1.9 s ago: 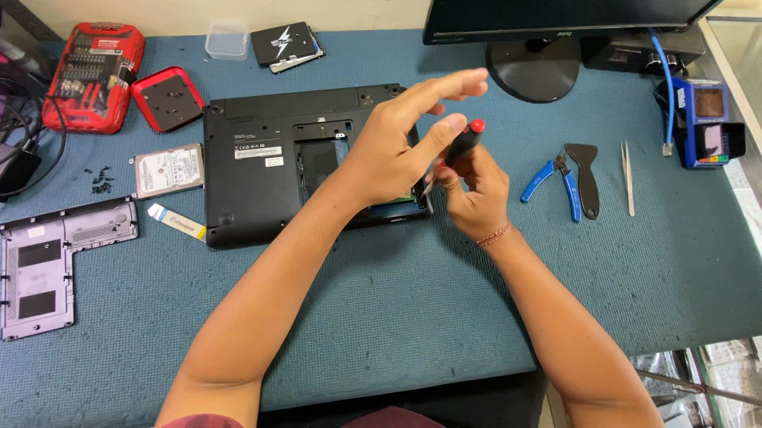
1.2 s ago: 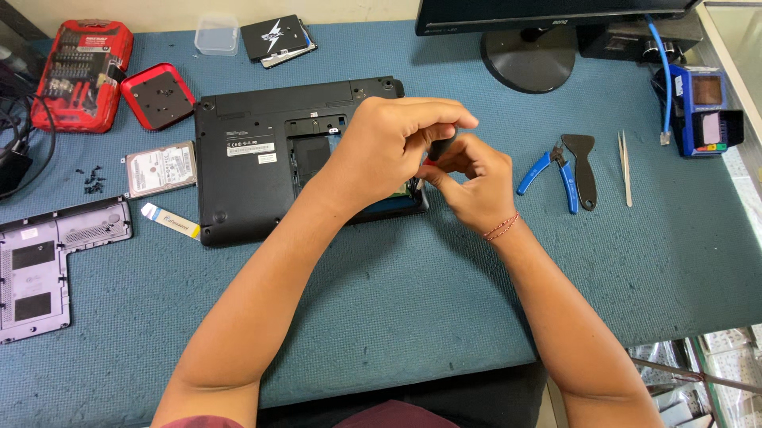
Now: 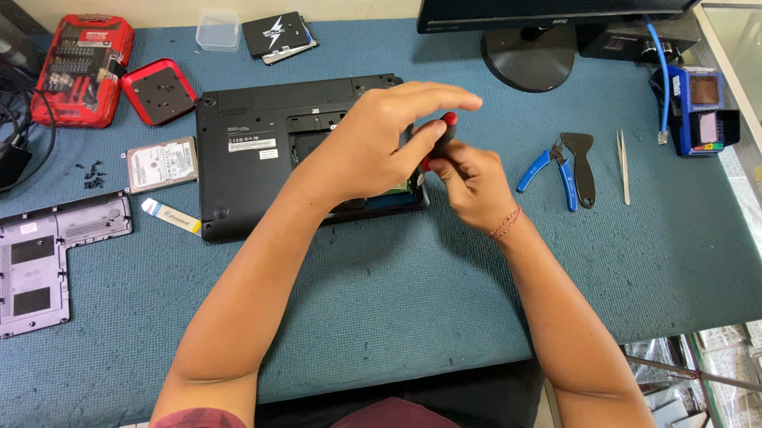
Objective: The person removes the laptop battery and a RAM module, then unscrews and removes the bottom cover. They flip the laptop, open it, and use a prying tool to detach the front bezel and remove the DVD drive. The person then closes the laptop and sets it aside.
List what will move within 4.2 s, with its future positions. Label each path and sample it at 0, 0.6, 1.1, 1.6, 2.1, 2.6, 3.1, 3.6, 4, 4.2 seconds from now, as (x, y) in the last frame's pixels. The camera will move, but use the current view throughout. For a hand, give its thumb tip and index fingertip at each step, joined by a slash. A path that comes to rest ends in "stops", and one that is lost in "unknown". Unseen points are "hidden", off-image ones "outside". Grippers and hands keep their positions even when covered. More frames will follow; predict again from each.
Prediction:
left hand: (441, 125)/(476, 106) (464, 137)/(443, 125) (437, 130)/(469, 109) (458, 144)/(463, 100) (462, 141)/(449, 126) (445, 137)/(469, 95) (459, 133)/(439, 127) (446, 130)/(456, 114) (468, 142)/(451, 113) (442, 119)/(470, 111)
right hand: (434, 160)/(430, 164) (425, 161)/(433, 159) (438, 159)/(441, 121) (434, 160)/(435, 154) (427, 176)/(431, 139) (435, 160)/(441, 126) (416, 173)/(435, 167) (439, 156)/(445, 118) (428, 164)/(439, 145) (432, 159)/(446, 120)

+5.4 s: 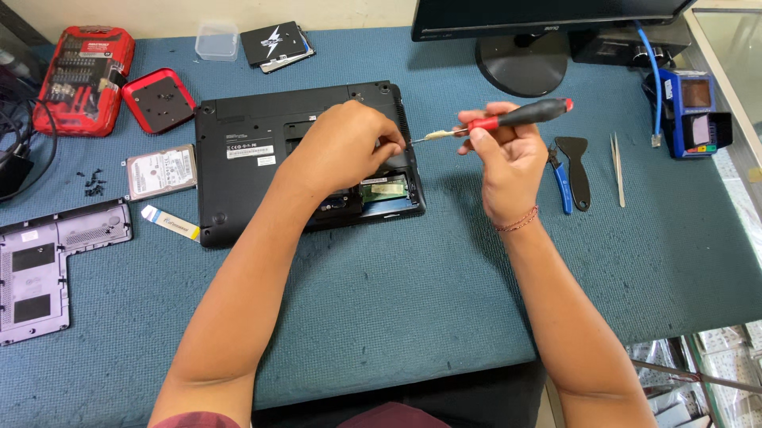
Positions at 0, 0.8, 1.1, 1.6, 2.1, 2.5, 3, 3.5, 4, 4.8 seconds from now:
red and black screwdriver: (494, 121) (484, 131) (441, 159) (98, 188) (107, 229) (107, 237) (140, 191) (167, 212) (170, 244) (405, 124)
flat metal pry tool with yellow and blue label: (171, 222) (171, 222) (171, 222) (171, 222) (171, 222) (171, 222) (210, 219) (206, 238) (150, 212) (277, 192)
left hand: (390, 151)/(394, 151) (371, 110)/(378, 96) (216, 87)/(217, 87) (43, 178)/(32, 178) (60, 184)/(57, 175) (50, 164)/(44, 177) (177, 229)/(174, 214) (180, 263)/(172, 241) (131, 236)/(109, 225) (259, 196)/(269, 184)
right hand: (475, 131)/(490, 110) (465, 138)/(477, 123) (425, 164)/(441, 153) (68, 190)/(57, 191) (91, 223)/(66, 235) (82, 227)/(66, 233) (116, 192)/(110, 189) (149, 194)/(133, 205) (156, 219)/(140, 229) (387, 122)/(402, 117)

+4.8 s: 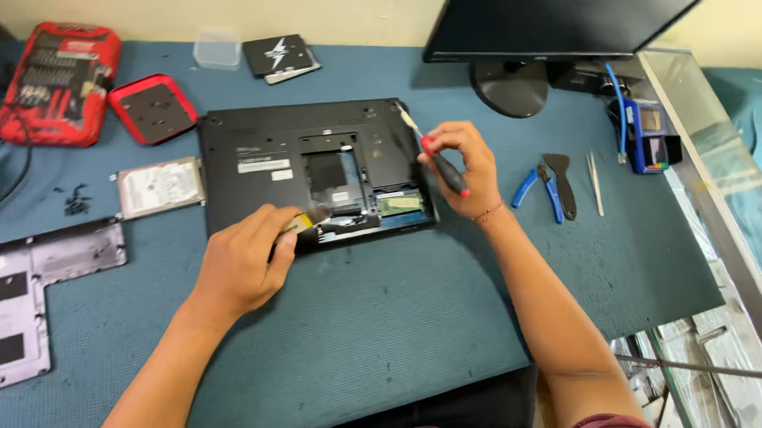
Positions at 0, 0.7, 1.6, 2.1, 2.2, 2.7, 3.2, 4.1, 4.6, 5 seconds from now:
red and black screwdriver: (433, 156) (488, 147) (497, 152) stops
flat metal pry tool with yellow and blue label: (298, 224) (451, 165) (465, 152) (450, 157) (444, 161) (435, 164) (436, 164) (416, 201) (479, 136) (472, 127)
green RAM module: (399, 203) (399, 203) (399, 203) (399, 203) (399, 203) (399, 203) (399, 203) (393, 205) (454, 131) (448, 133)
left hand: (292, 231)/(298, 217) (473, 167)/(460, 158) (250, 155)/(241, 140) (335, 178)/(327, 160) (376, 213)/(368, 187) (389, 218)/(378, 202) (392, 213)/(383, 207) (396, 213)/(386, 212) (400, 212)/(399, 200) (400, 213)/(399, 204)
right hand: (417, 153)/(434, 149) (498, 157)/(475, 142) (450, 152)/(460, 163) (422, 181)/(445, 174) (419, 194)/(443, 177) (416, 198)/(434, 182) (424, 195)/(435, 181) (413, 211)/(426, 200) (466, 141)/(479, 142) (462, 141)/(472, 141)

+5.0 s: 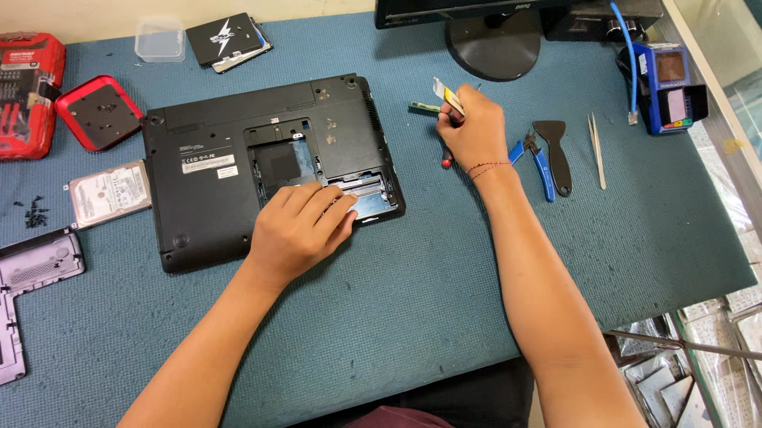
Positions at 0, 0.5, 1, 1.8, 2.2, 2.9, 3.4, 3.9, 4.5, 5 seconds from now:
black laptop: (272, 172) (276, 169) (272, 169) (311, 201) (308, 200) (303, 195) stops
flat metal pry tool with yellow and blue label: (451, 99) (433, 125) (406, 144) (429, 124) (343, 86) (350, 83) (351, 85) (343, 90) (351, 88) (345, 76)
long black laptop battery: (250, 105) (250, 105) (250, 105) (250, 105) (250, 105) (250, 105) (255, 132) (257, 129) (266, 127) (267, 115)
left hand: (351, 209)/(349, 198) (206, 155)/(177, 129) (167, 149)/(137, 122) (213, 166)/(177, 152) (233, 158)/(214, 136) (213, 131)/(219, 132) (239, 155)/(236, 129) (232, 151)/(231, 121) (238, 145)/(237, 129) (230, 136)/(214, 97)
right hand: (440, 116)/(450, 115) (416, 137)/(421, 130) (377, 161)/(404, 162) (417, 151)/(445, 158) (322, 137)/(361, 115) (336, 135)/(364, 111) (338, 136)/(363, 114) (340, 136)/(338, 115) (338, 124)/(357, 111) (337, 117)/(359, 104)

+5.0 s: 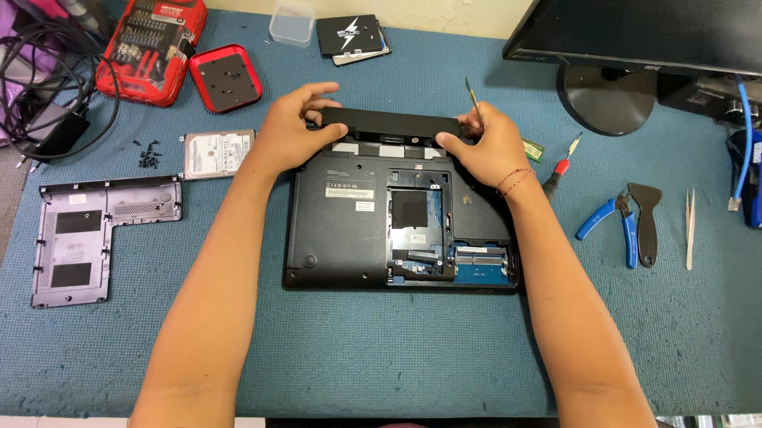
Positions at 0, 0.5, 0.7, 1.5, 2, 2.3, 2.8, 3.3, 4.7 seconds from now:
red and black screwdriver: (560, 170) (560, 170) (560, 170) (560, 170) (560, 170) (560, 170) (560, 170) (573, 176) (458, 75)
flat metal pry tool with yellow and blue label: (474, 101) (505, 71) (473, 49) (548, 33) (557, 107) (550, 124) (525, 163) stops
long black laptop battery: (393, 125) (402, 93) (396, 85) stops
left hand: (341, 131)/(336, 88) (349, 96)/(342, 67) (344, 81)/(351, 52) (276, 5)/outside (297, 117)/(302, 101) (306, 120)/(308, 109) (308, 126)/(307, 110) (307, 128)/(308, 113) (315, 131)/(309, 114)
right hand: (445, 136)/(474, 129) (461, 97)/(497, 98) (451, 93)/(474, 80) (511, 62)/(546, 87) (550, 128)/(545, 132) (542, 136)/(531, 143) (537, 173)/(534, 168) (565, 175)/(551, 168) (450, 99)/(460, 86)

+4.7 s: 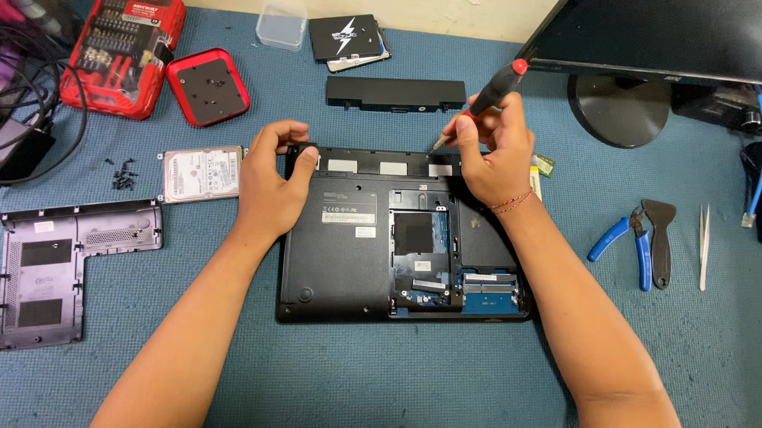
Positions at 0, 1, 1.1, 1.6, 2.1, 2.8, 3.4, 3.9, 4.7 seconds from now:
red and black screwdriver: (480, 103) (479, 107) (474, 105) (474, 107) (476, 118) (483, 118) (468, 116) (482, 114) (485, 107)
left hand: (312, 149)/(305, 131) (469, 90)/(507, 59) (474, 90)/(517, 58) (511, 116)/(461, 88) (483, 81)/(497, 80) (491, 91)/(515, 32) (497, 99)/(474, 94) (446, 94)/(506, 57) (475, 104)/(520, 55)
right hand: (462, 117)/(472, 102) (453, 131)/(445, 126) (452, 131)/(446, 130) (449, 130)/(469, 124) (458, 127)/(450, 84) (453, 124)/(463, 75) (423, 145)/(456, 123) (459, 125)/(468, 77) (459, 119)/(450, 92)

